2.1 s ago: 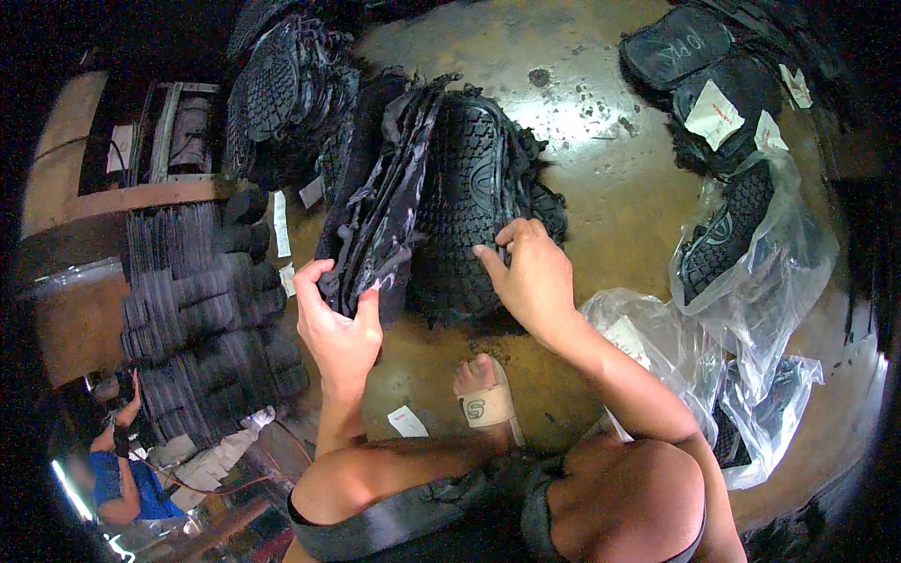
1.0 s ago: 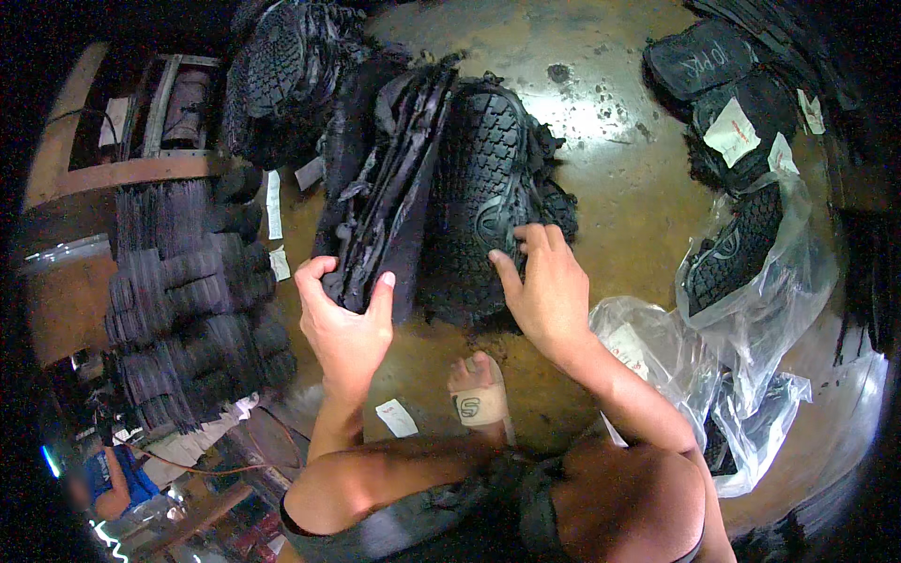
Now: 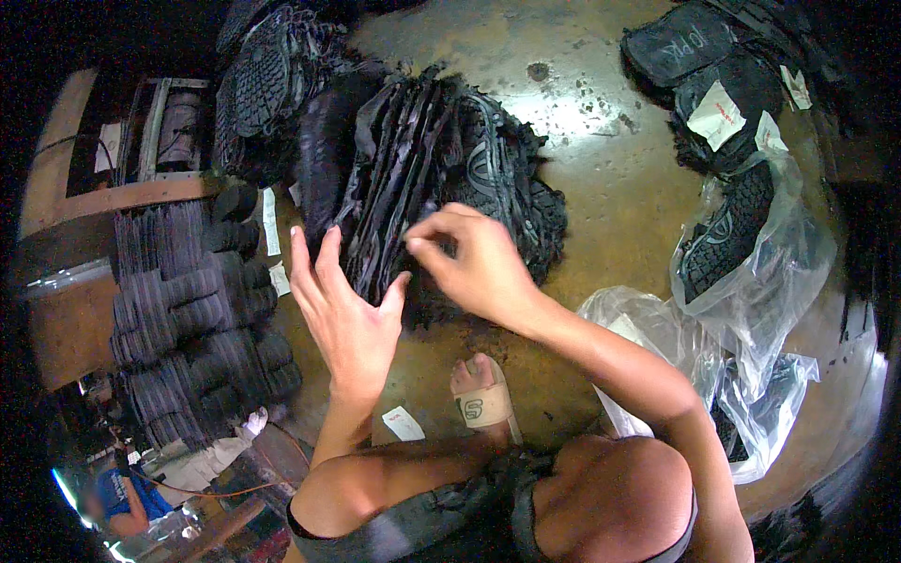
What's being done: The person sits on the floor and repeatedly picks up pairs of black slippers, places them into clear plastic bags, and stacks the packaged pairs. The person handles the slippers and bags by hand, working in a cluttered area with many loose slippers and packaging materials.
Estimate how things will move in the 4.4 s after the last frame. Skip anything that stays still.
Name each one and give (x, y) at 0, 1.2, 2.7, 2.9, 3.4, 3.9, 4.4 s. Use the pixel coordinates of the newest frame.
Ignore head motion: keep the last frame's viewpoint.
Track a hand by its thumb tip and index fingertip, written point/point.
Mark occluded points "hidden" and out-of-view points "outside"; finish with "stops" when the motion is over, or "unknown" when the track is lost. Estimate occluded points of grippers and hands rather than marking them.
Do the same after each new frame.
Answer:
large stack of black rubber soles: (387, 190) (383, 182) (375, 186) (372, 187) (375, 181) (357, 185) (380, 177)
left hand: (397, 274)/(332, 226) (401, 274)/(350, 238) (386, 264)/(323, 203) (380, 266)/(312, 207) (406, 261)/(338, 210) (377, 259)/(303, 215) (410, 268)/(340, 214)
right hand: (424, 241)/(429, 239) (458, 274)/(440, 250) (478, 258)/(489, 223) (446, 254)/(458, 216) (443, 270)/(412, 226) (482, 243)/(496, 225) (435, 260)/(419, 242)

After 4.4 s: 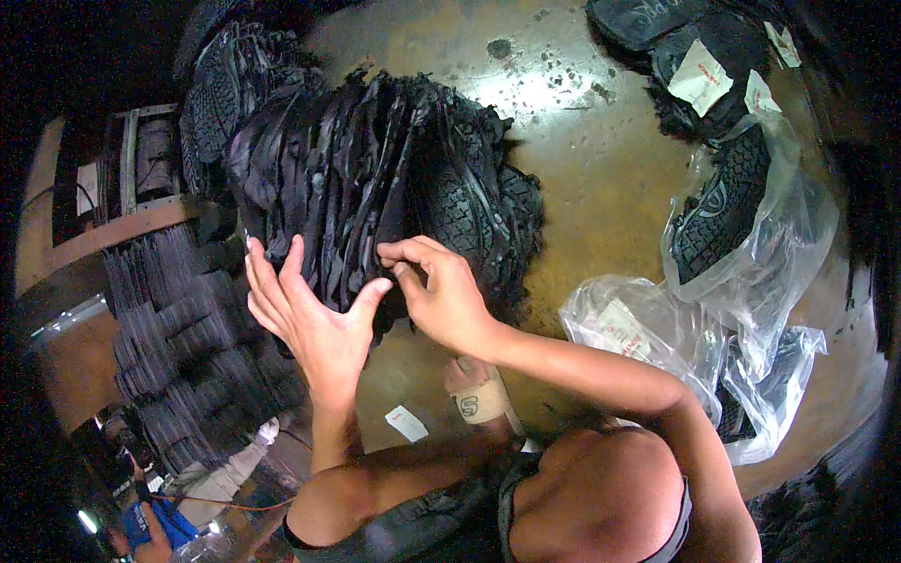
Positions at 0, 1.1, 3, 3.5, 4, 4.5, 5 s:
left hand: (379, 279)/(296, 237) (360, 279)/(279, 242) (363, 274)/(273, 238) unknown
right hand: (405, 267)/(385, 250) (398, 252)/(398, 234) (423, 284)/(374, 261) (464, 240)/(478, 215) (405, 285)/(426, 229) (443, 225)/(483, 197) (361, 301)/(397, 211)

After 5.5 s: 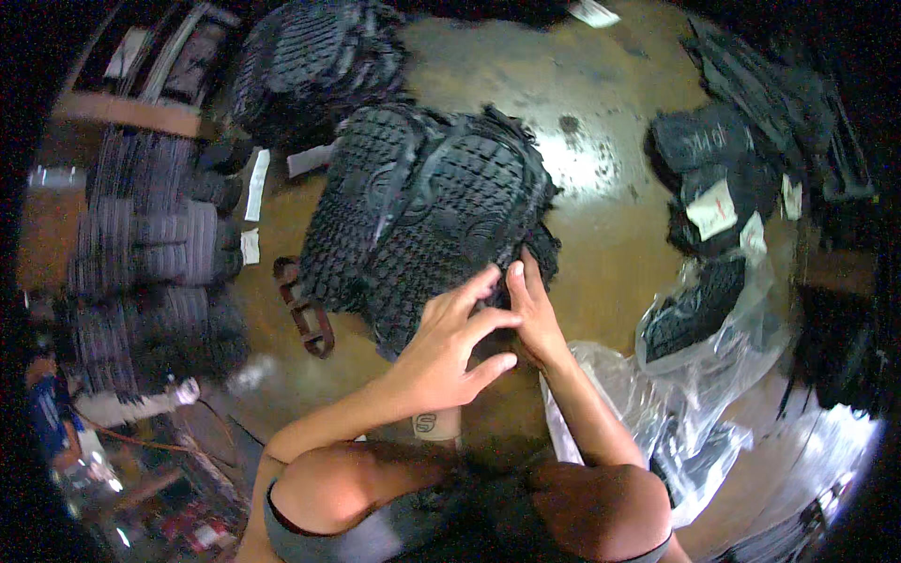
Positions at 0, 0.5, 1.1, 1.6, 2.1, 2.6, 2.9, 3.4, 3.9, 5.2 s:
small stack of black treaded soles: (697, 310) (697, 310) (697, 310) (697, 310) (697, 310) (706, 310) (689, 328) (688, 328) (695, 325) (702, 351)
clear plastic bag: (718, 327) (718, 327) (718, 327) (718, 327) (727, 348) (726, 338) (722, 347) (714, 336) (717, 343) (725, 370)
left hand: (505, 361)/(510, 325) (348, 248)/(343, 235) (385, 235)/(373, 208) (370, 240)/(365, 218) (385, 236)/(394, 174) (696, 308)/(677, 281) (684, 326)/(671, 289) (673, 327)/(659, 293) (685, 325)/(665, 299) (680, 355)/(682, 330)
right hand: (510, 261)/(521, 250) (502, 173)/(549, 160) (529, 186)/(566, 174) (625, 276)/(670, 236) (747, 371)/(760, 372) (729, 359)/(726, 366) (731, 363)/(725, 352) (739, 352)/(724, 340) (744, 367)/(729, 351) (787, 372)/(775, 353)

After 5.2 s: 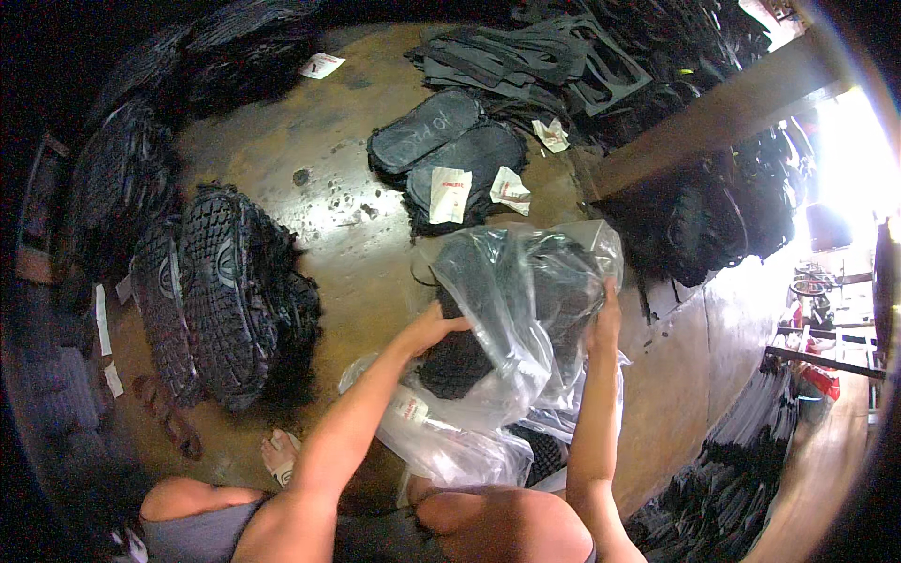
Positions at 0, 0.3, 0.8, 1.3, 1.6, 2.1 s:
small stack of black treaded soles: (507, 310) (516, 321) (419, 252) (407, 310) (450, 356) (408, 305)
clear plastic bag: (532, 312) (584, 331) (521, 265) (563, 287) (600, 244) (606, 231)
left hand: (475, 324)/(473, 302) (475, 380)/(489, 326) (425, 307)/(416, 248) (308, 305)/(345, 235) (373, 464)/(438, 321) (355, 282)/(363, 269)
right hand: (612, 278)/(590, 270) (620, 290)/(601, 279) (499, 317)/(477, 315) (629, 285)/(628, 292) (669, 288)/(673, 306) (507, 309)/(496, 308)

